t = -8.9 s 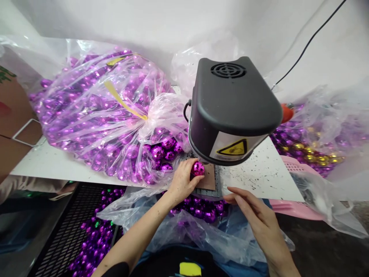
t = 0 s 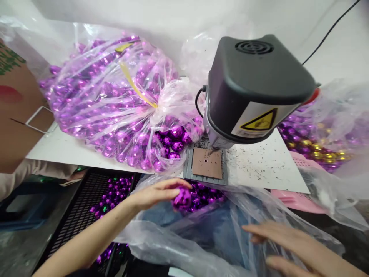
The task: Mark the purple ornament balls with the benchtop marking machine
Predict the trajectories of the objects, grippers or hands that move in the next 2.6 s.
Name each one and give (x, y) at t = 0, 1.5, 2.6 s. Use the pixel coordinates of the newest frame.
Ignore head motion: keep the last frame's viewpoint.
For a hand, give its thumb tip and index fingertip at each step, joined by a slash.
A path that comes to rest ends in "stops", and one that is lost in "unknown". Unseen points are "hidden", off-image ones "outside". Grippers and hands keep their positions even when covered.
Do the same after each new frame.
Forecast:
red-handled machine lever: (312, 96) hidden (319, 92)
purple ornament ball: hidden (198, 154) (209, 159)
open clear plastic bag: (213, 229) (211, 216) (209, 207)
left hand: (181, 194)/(191, 189) (201, 157)/(199, 147) (215, 164)/(215, 154)
right hand: (263, 248)/(246, 220) (210, 252)/(195, 226) (311, 97)/(289, 102)

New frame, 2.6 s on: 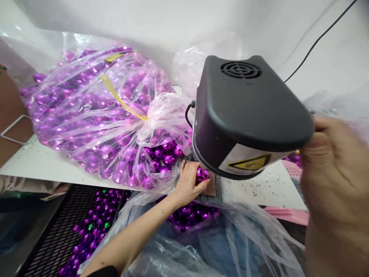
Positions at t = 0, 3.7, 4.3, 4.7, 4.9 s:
purple ornament ball: hidden (167, 153) (191, 171) (197, 172) (202, 175)
left hand: (209, 181)/(208, 170) (167, 150)/(166, 141) (191, 168)/(191, 166) (202, 175)/(199, 166) (206, 179)/(203, 168)
right hand: (306, 125)/(281, 125) (287, 105)/(274, 126) (278, 107)/(272, 125) (283, 105)/(275, 125) (280, 108)/(273, 125)

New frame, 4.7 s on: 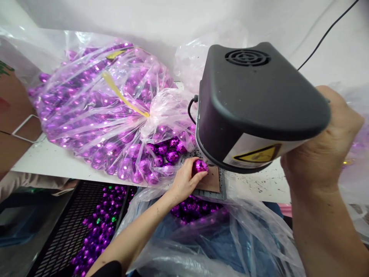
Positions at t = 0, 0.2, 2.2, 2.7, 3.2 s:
red-handled machine lever: hidden hidden (250, 193) (340, 134) hidden
purple ornament ball: (200, 168) (205, 171) (205, 171) (198, 191) hidden
left hand: (205, 171)/(202, 162) (209, 175)/(206, 164) (211, 178)/(210, 165) (205, 200)/(203, 178) (178, 158)/(175, 150)
right hand: (292, 95)/(282, 117) (289, 98)/(281, 117) (238, 182)/(237, 183) (302, 122)/(285, 126) (299, 95)/(283, 110)

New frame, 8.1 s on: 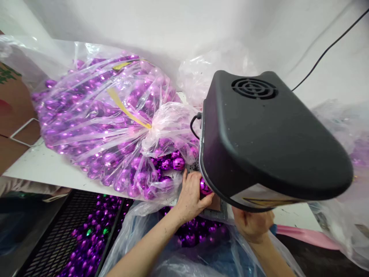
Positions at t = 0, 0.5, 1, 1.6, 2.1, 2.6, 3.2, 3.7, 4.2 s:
red-handled machine lever: (248, 213) (331, 139) (333, 144) (331, 142) (335, 138) hidden hidden hidden hidden
purple ornament ball: (205, 186) (204, 187) (197, 197) (193, 205) (190, 212) (187, 213) (192, 223) (196, 232) hidden
left hand: (213, 195)/(211, 183) (212, 194)/(207, 176) (207, 207)/(199, 182) (197, 214)/(194, 190) (190, 215)/(188, 196) (193, 224)/(188, 198) (197, 235)/(191, 212) (193, 231)/(197, 215) (185, 213)/(187, 202)
right hand: (239, 198)/(237, 199) (298, 129)/(288, 136) (297, 131)/(292, 142) (294, 130)/(293, 138) (301, 127)/(292, 135) (302, 125)/(292, 135) (311, 122)/(298, 139) unknown

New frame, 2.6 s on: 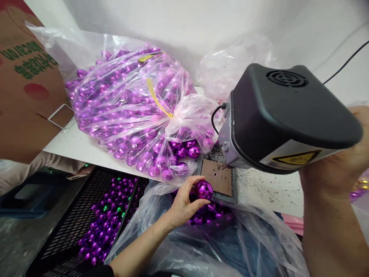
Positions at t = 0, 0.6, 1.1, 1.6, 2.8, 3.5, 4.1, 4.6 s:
purple ornament ball: (204, 191) (207, 200) (210, 207) hidden hidden hidden hidden hidden
purple ornament ball: hidden hidden hidden hidden (204, 173) (185, 175) hidden hidden
left hand: (209, 200)/(205, 179) (212, 209)/(206, 191) (209, 205)/(211, 195) (201, 192)/(201, 185) (199, 165)/(207, 169) (176, 167)/(187, 169) (183, 154)/(182, 146) (193, 164)/(198, 158)
right hand: (326, 112)/(314, 122) (336, 108)/(320, 125) unknown

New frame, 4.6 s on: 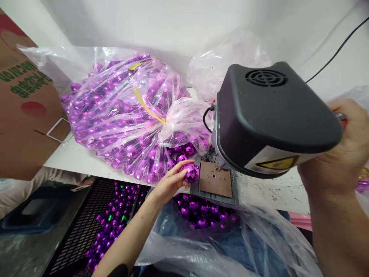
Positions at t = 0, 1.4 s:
red-handled machine lever: (342, 121) (350, 136)
purple ornament ball: (191, 173) (216, 175)
left hand: (187, 170)/(193, 162) (224, 181)/(222, 170)
right hand: (305, 115)/(297, 118) (302, 127)/(301, 127)

